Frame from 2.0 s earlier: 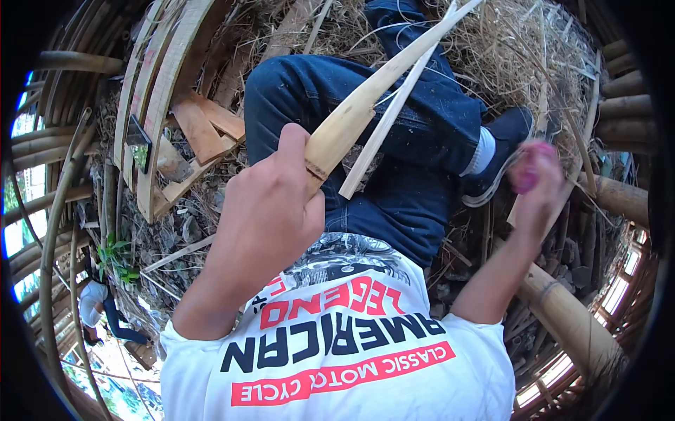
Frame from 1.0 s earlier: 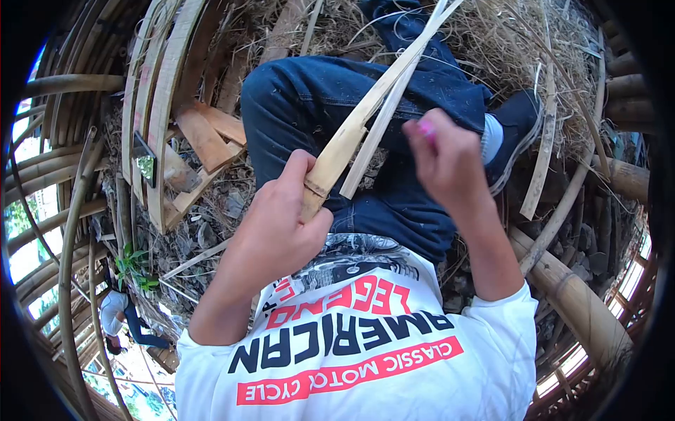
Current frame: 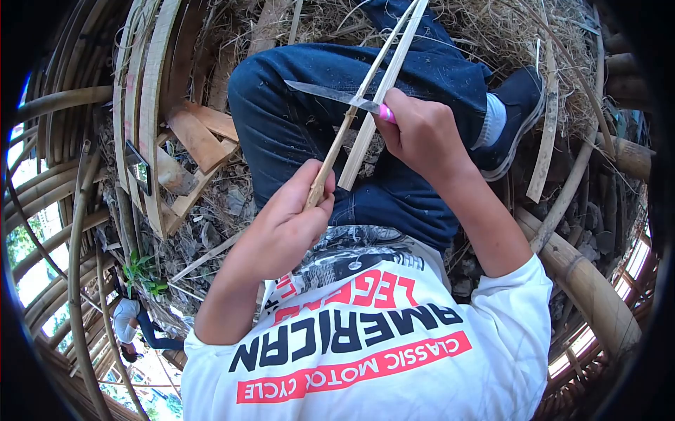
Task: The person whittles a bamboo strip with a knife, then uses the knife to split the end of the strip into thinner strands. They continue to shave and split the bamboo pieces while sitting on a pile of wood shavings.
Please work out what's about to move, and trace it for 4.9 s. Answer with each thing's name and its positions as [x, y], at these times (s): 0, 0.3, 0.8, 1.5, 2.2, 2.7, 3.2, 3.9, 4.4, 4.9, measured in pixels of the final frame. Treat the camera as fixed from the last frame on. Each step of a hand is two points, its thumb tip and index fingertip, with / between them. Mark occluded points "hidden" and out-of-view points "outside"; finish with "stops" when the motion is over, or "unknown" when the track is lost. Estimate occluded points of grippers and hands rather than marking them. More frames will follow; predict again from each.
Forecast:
notched bamboo strip: [364, 89] [363, 96] [368, 91] [361, 96] [377, 77] [369, 85] [367, 85] [362, 80] [351, 80] [376, 74]
pink-handled knife: [346, 99] [398, 56] [418, 78] [370, 57] [325, 125] [375, 62] [407, 55] [345, 84] [428, 26] [315, 131]
left hand: [325, 220]/[333, 188] [326, 228]/[333, 196] [317, 243]/[324, 206] [336, 246]/[329, 209] [319, 205]/[313, 212] [332, 247]/[323, 215] [327, 246]/[317, 216] [307, 230]/[300, 205] [301, 239]/[288, 216] [293, 212]/[283, 184]
right hand: [374, 109]/[394, 111] [416, 74]/[432, 83] [406, 79]/[427, 90] [393, 70]/[408, 76] [358, 136]/[370, 130] [397, 77]/[415, 84] [409, 52]/[421, 67] [369, 94]/[396, 97] [439, 33]/[453, 50] [344, 143]/[375, 143]

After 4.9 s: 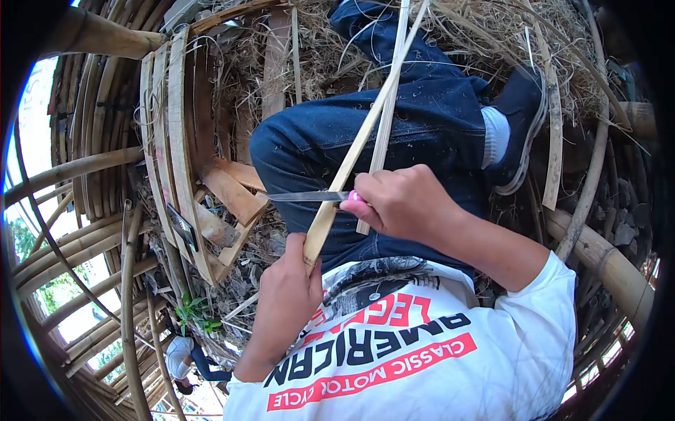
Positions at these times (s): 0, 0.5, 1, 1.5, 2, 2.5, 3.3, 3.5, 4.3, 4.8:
notched bamboo strip: [368, 126] [371, 132] [369, 147] [352, 153] [364, 152] [349, 149] [353, 164] [360, 147] [344, 158] [353, 157]
pink-handled knife: [321, 197] [383, 94] [320, 209] [366, 133] [316, 206] [334, 159] [355, 150] [316, 214] [342, 134] [390, 49]
left hand: [317, 262]/[305, 241] [321, 268]/[314, 250] [352, 284]/[339, 266] [347, 291]/[334, 269] [351, 299]/[339, 272] [343, 297]/[332, 271] [343, 297]/[331, 272] [342, 289]/[330, 268] [336, 296]/[325, 275] [345, 301]/[331, 280]
right hand: [346, 204]/[375, 195] [400, 111]/[424, 118] [345, 221]/[367, 212] [385, 147]/[408, 149] [343, 211]/[367, 203] [354, 168]/[382, 167] [353, 149]/[378, 156] [334, 224]/[362, 213] [359, 143]/[386, 145] [394, 62]/[411, 78]

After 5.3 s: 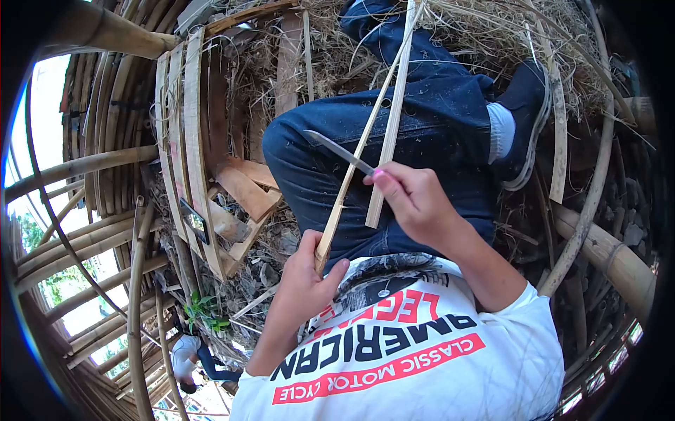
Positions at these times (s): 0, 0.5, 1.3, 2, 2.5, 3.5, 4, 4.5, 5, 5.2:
notched bamboo strip: [364, 137] [363, 140] [360, 138] [356, 143] [355, 141] [363, 149] [353, 153] [366, 156] [362, 160] [362, 160]
pink-handled knife: [350, 158] [342, 197] [333, 209] [343, 214] [349, 177] [340, 187] [362, 163] [348, 217] [386, 151] [349, 206]
left hand: [346, 259]/[327, 245] [342, 256]/[323, 240] [329, 245]/[310, 233] [329, 249]/[308, 238] [326, 256]/[302, 244] [322, 256]/[302, 252] [330, 260]/[306, 250] [347, 270]/[318, 252] [342, 272]/[323, 256] [346, 269]/[327, 256]
right hand: [376, 178]/[375, 186] [365, 191]/[376, 228] [363, 194]/[383, 231] [368, 203]/[391, 236] [348, 233]/[364, 220] [351, 228]/[354, 235] [371, 204]/[379, 208] [365, 235]/[379, 237] [395, 177]/[418, 176] [374, 221]/[395, 221]

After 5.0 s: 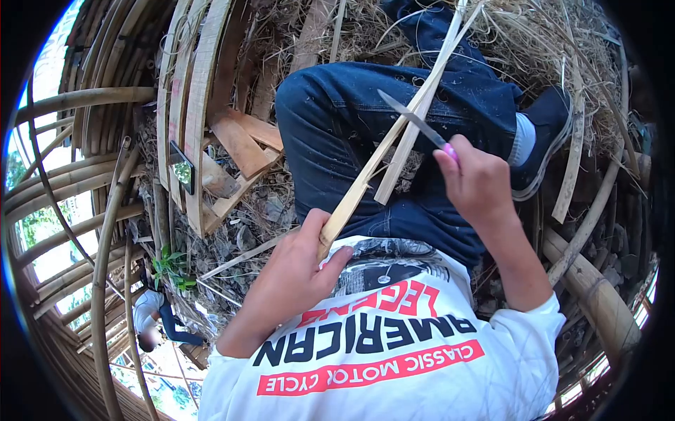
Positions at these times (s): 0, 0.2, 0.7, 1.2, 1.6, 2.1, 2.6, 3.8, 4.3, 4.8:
notched bamboo strip: [395, 129] [394, 129] [394, 138] [385, 134] [379, 135] [376, 140] [391, 143] [389, 145] [388, 146] [386, 129]
pink-handled knife: [422, 126] [376, 173] [360, 175] [353, 168] [352, 164] [386, 119] [414, 126] [439, 58] [460, 41] [443, 53]
left hand: [350, 246]/[331, 225] [355, 243]/[334, 225] [359, 261]/[355, 232] [355, 261]/[351, 229] [352, 258]/[349, 227] [351, 265]/[347, 235] [357, 269]/[355, 240] [348, 292]/[350, 257] [340, 308]/[339, 273] [336, 274]/[329, 251]
right hand: [426, 155]/[447, 160] [404, 194]/[421, 199] [378, 194]/[402, 189] [371, 186]/[396, 180] [369, 181]/[394, 174] [396, 141]/[417, 143] [409, 134]/[424, 144] [441, 62]/[454, 78] [461, 38]/[469, 53] [454, 60]/[458, 71]

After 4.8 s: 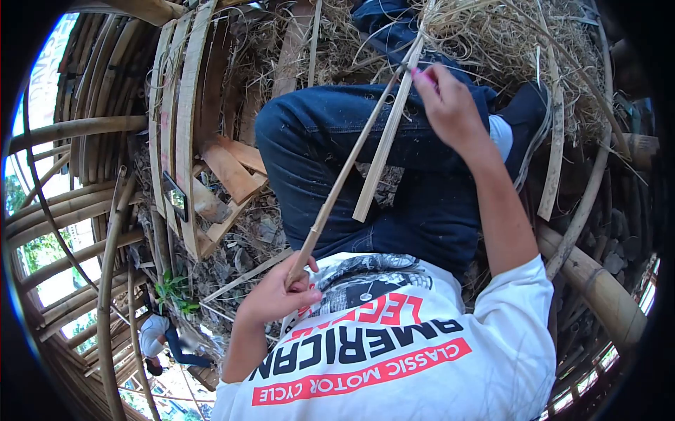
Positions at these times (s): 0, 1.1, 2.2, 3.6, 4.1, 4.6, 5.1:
notched bamboo strip: [358, 149] [357, 145] [363, 152] [373, 128] [368, 130] [371, 140] [365, 147]
pink-handled knife: [406, 67] [387, 68] [419, 59] [322, 199] [335, 165] [347, 152] [352, 149]
left hand: [320, 290]/[312, 270] [298, 271]/[294, 267] [305, 271]/[303, 265] [302, 257]/[290, 242] [303, 264]/[287, 247] [311, 264]/[298, 249] [314, 257]/[303, 244]
right hand: [417, 73]/[424, 82] [398, 75]/[421, 81] [419, 70]/[434, 85] [337, 207]/[367, 205] [355, 173]/[378, 176] [369, 160]/[390, 172] [364, 166]/[390, 174]

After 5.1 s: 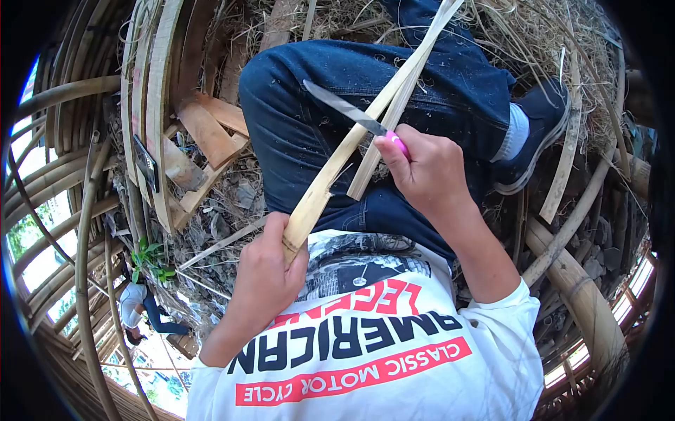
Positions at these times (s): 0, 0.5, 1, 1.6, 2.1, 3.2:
notched bamboo strip: [371, 116] [369, 126] [373, 136] [367, 128] [368, 126] [389, 12]
pink-handled knife: [359, 117] [388, 84] [405, 74] [393, 86] [395, 70] [441, 76]
left hand: [302, 241]/[290, 226] [304, 248]/[294, 234] [306, 255]/[296, 242] [299, 265]/[292, 256] [297, 268]/[290, 259] [306, 271]/[310, 234]
right hand: [373, 140]/[398, 151] [391, 119]/[414, 136] [407, 102]/[424, 116] [417, 102]/[436, 121] [417, 81]/[438, 104] [454, 105]/[446, 109]

